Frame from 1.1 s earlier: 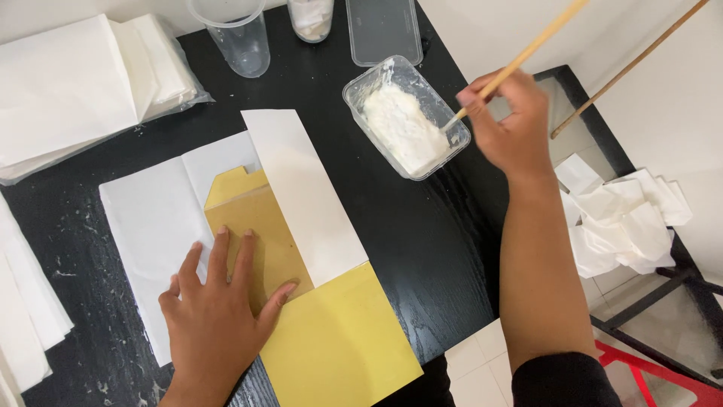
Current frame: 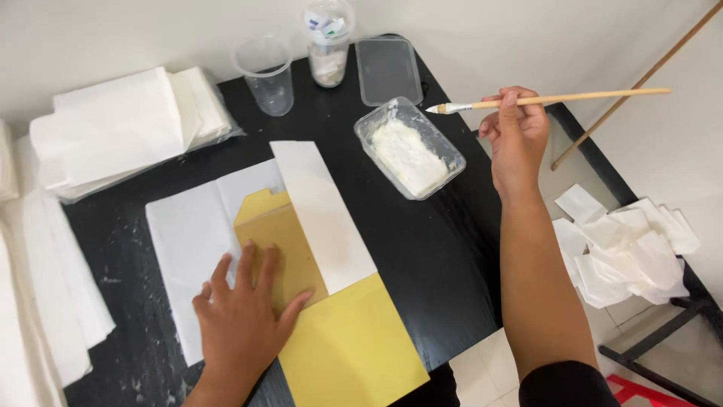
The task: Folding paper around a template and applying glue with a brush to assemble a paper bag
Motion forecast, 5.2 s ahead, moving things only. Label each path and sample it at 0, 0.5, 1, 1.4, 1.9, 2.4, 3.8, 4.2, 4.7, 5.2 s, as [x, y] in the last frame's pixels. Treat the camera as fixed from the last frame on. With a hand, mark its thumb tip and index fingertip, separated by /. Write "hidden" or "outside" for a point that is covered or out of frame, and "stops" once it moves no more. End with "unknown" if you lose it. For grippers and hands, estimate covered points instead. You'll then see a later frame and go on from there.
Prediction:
long wooden glue brush: [549, 99] [367, 109] [178, 117] [183, 119] [192, 116] [195, 120] [174, 137] [161, 148] [170, 138] [147, 171]
left hand: [308, 295]/[270, 251] [311, 293]/[272, 247] [315, 293]/[261, 250] [316, 291]/[261, 250] [316, 292]/[260, 250] [317, 293]/[261, 248] [315, 291]/[261, 249] [317, 290]/[266, 248] [304, 284]/[256, 249] [313, 297]/[253, 253]
right hand: [511, 94]/[502, 98] [339, 119]/[338, 123] [151, 168]/[163, 165] [152, 168]/[163, 165] [152, 168]/[159, 164] [147, 177]/[154, 174] [151, 205]/[154, 203] [151, 224]/[147, 225] [145, 213]/[144, 213] [141, 249]/[143, 243]

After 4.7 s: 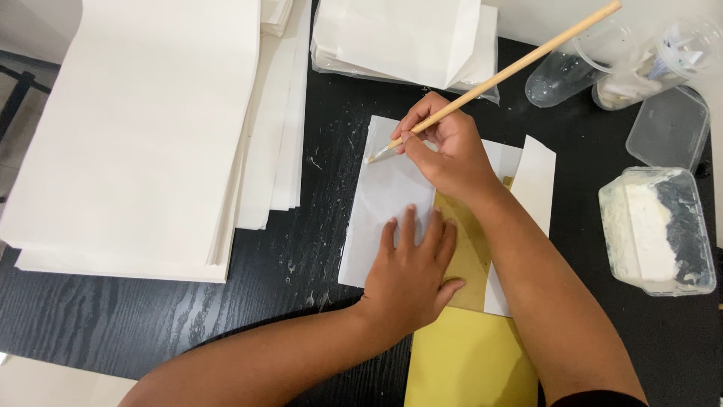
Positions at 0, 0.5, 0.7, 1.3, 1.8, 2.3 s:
long wooden glue brush: [494, 81] [449, 100] [448, 91] [495, 92] [418, 109] [720, 199]
left hand: [466, 284]/[448, 223] [462, 299]/[441, 224] stops
right hand: [403, 132]/[405, 134] [384, 165]/[388, 161] [384, 145]/[396, 143] [400, 126]/[410, 128] [363, 196]/[371, 193] [579, 166]/[572, 166]

